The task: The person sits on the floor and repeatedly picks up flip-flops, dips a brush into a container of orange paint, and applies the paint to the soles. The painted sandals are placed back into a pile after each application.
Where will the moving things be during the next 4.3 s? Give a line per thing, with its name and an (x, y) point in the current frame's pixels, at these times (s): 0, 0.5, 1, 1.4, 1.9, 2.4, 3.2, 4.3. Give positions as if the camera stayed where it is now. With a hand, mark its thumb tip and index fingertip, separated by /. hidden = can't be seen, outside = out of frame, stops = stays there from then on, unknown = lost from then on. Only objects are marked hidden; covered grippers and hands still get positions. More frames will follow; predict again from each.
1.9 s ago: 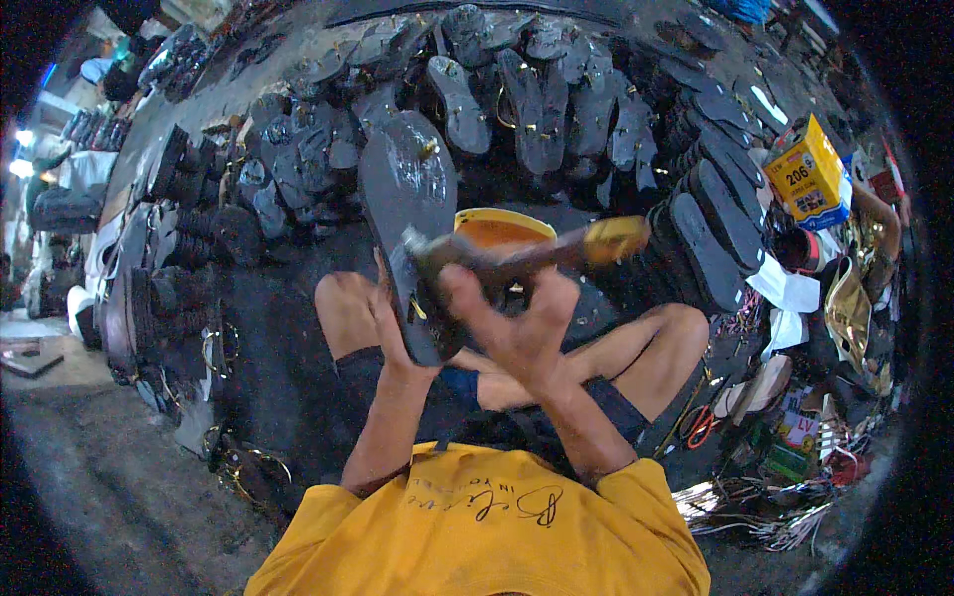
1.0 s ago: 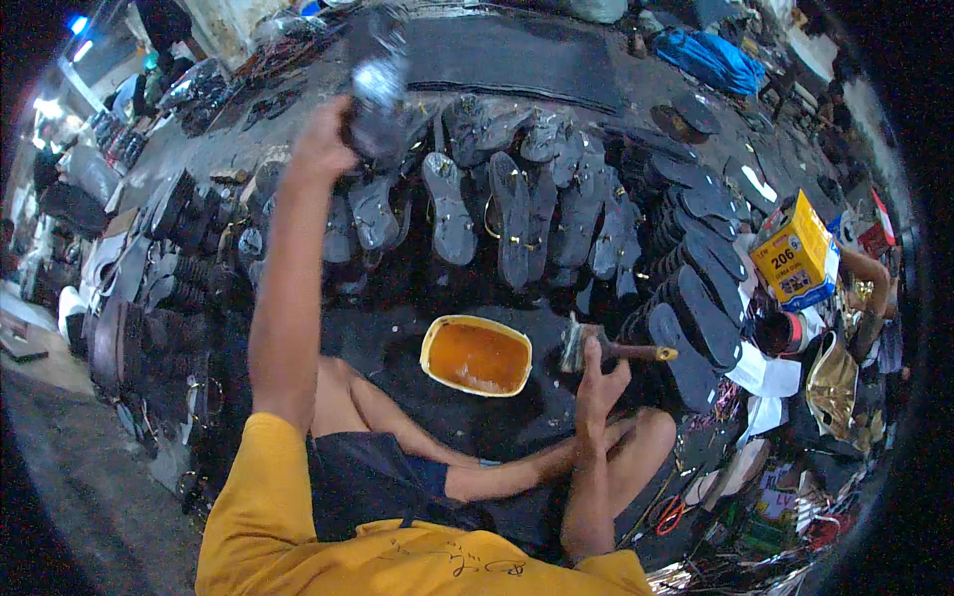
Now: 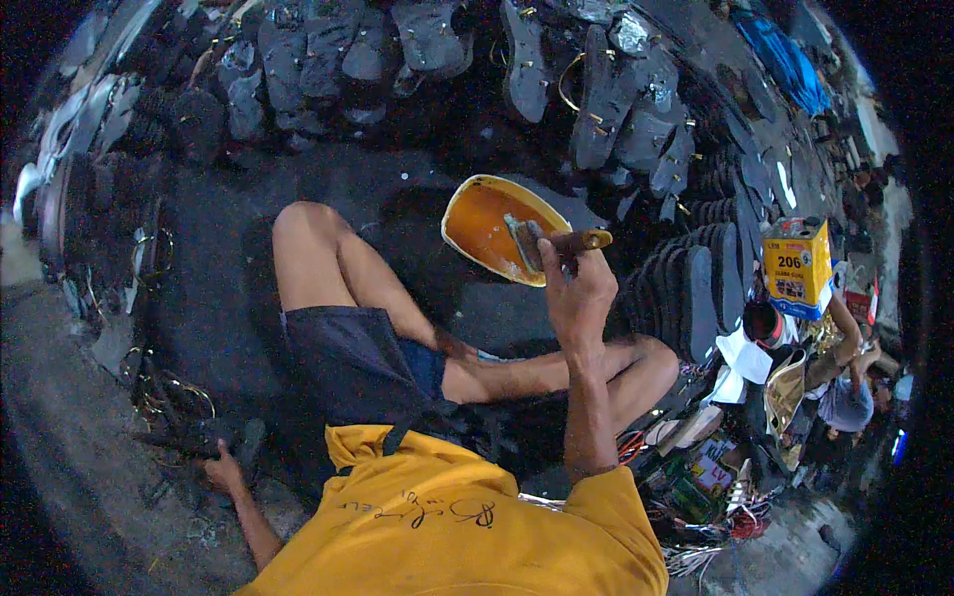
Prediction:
wooden-handled paintbrush: (555, 244) (608, 265) (673, 282) (661, 195) (628, 263) (614, 275) (664, 312) (544, 251)
black flip-flop with gold straps: (191, 435) (168, 319) (377, 239) (468, 271) (439, 205) (463, 191) (757, 93) hidden
left hand: (209, 441)/(189, 455) (184, 360)/(165, 346) (360, 306)/(371, 275) (414, 304)/(464, 274) (397, 254)/(447, 219) (391, 227)/(455, 205) (725, 53)/(726, 62) (194, 420)/(171, 421)
right hand: (543, 247)/(560, 246) (594, 265)/(606, 267) (676, 272)/(664, 258) (632, 191)/(640, 186) (590, 250)/(604, 240) (506, 295)/(568, 279) (650, 295)/(656, 302) (545, 254)/(558, 247)

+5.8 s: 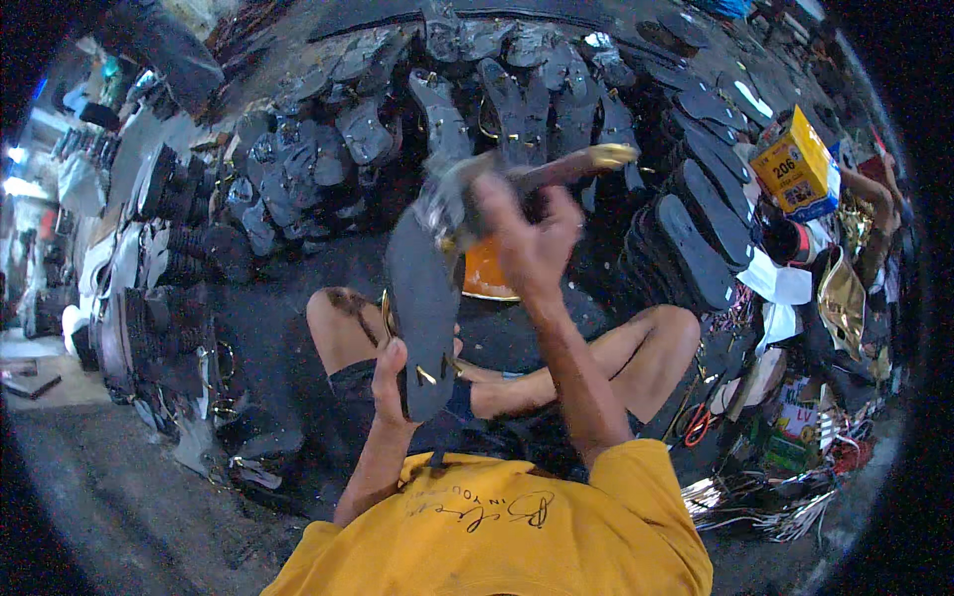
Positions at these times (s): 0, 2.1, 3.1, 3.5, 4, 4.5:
wooden-handled paintbrush: (525, 180) (672, 298) (586, 238) (584, 280) (585, 236) (527, 205)
black flip-flop with gold straps: (425, 305) (605, 58) stops
black flip-flop with gold straps: hidden hidden (264, 445) (262, 419) (340, 342) (421, 289)
left hand: (388, 339)/(431, 310) (542, 109)/(532, 90) (262, 451)/(273, 447) (279, 400)/(280, 402) (350, 377)/(336, 351) (397, 325)/(416, 302)
right hand: (497, 187)/(507, 183) (656, 277)/(656, 281) (564, 244)/(575, 240) (585, 273)/(589, 277) (616, 224)/(602, 214) (497, 207)/(511, 190)

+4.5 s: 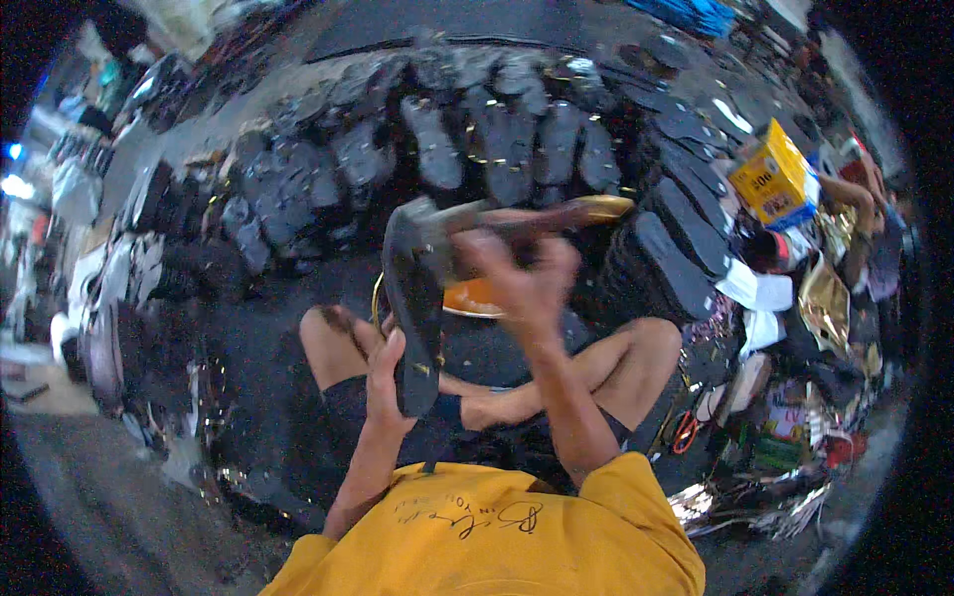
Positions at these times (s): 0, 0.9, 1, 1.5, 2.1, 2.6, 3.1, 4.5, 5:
wooden-handled paintbrush: (514, 225) (625, 232) (577, 255) (558, 269) (515, 313) (634, 292) (656, 284) (550, 309) (574, 223)
black flip-flop with gold straps: (414, 305) (450, 294) (450, 296) (410, 255) (409, 242) (383, 118) (514, 74) stops
black flip-flop with gold straps: hidden hidden hidden hidden hidden hidden hidden (349, 353) (412, 305)
left hand: (392, 339)/(410, 318) (429, 322)/(454, 300) (433, 323)/(456, 302) (381, 282)/(420, 264) (385, 277)/(430, 254) (374, 129)/(411, 115) (517, 90)/(528, 89) (350, 399)/(338, 367) (382, 332)/(420, 315)
right hand: (487, 227)/(500, 211) (585, 219)/(595, 222) (544, 237)/(560, 236) (495, 279)/(512, 268) (459, 308)/(490, 287) (595, 287)/(609, 280) (639, 272)/(649, 300) (561, 293)/(562, 292) (534, 231)/(540, 221)

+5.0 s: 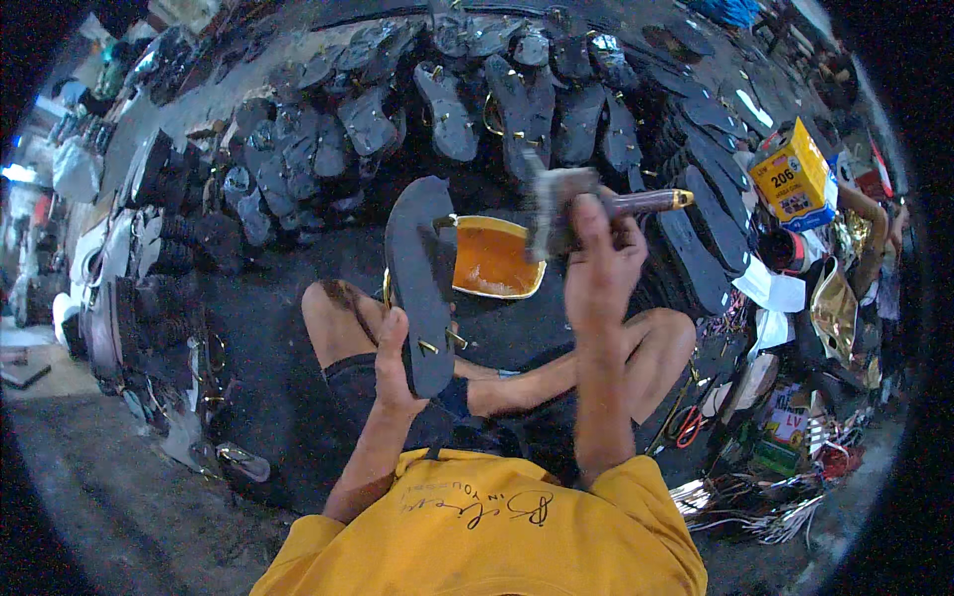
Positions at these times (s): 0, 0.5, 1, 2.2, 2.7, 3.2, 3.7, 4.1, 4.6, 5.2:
wooden-handled paintbrush: (604, 207) (581, 185) (543, 259) (626, 255) (644, 249) (531, 245) (597, 244) (579, 270) (576, 195) (530, 174)
black flip-flop with gold straps: (422, 283) (514, 317) (456, 262) (409, 4) hidden hidden hidden hidden hidden (431, 18)
black flip-flop with gold straps: (243, 462) (243, 462) (243, 462) (243, 462) (243, 462) (245, 465) (291, 415) (322, 343) (368, 297) (418, 293)
left hand: (388, 311)/(430, 294) (411, 331)/(448, 302) (370, 282)/(415, 256) (383, 29)/(392, 25) (287, 426)/(258, 420) (267, 462)/(246, 473) (295, 433)/(290, 431) (334, 396)/(317, 366) (329, 326)/(361, 297) (398, 329)/(419, 294)
right hand: (561, 212)/(566, 201) (522, 197)/(534, 204) (460, 287)/(487, 262) (595, 246)/(603, 251) (645, 242)/(651, 251) (526, 249)/(536, 242) (584, 247)/(595, 242) (577, 264)/(589, 266) (558, 199)/(568, 181) (485, 196)/(503, 196)

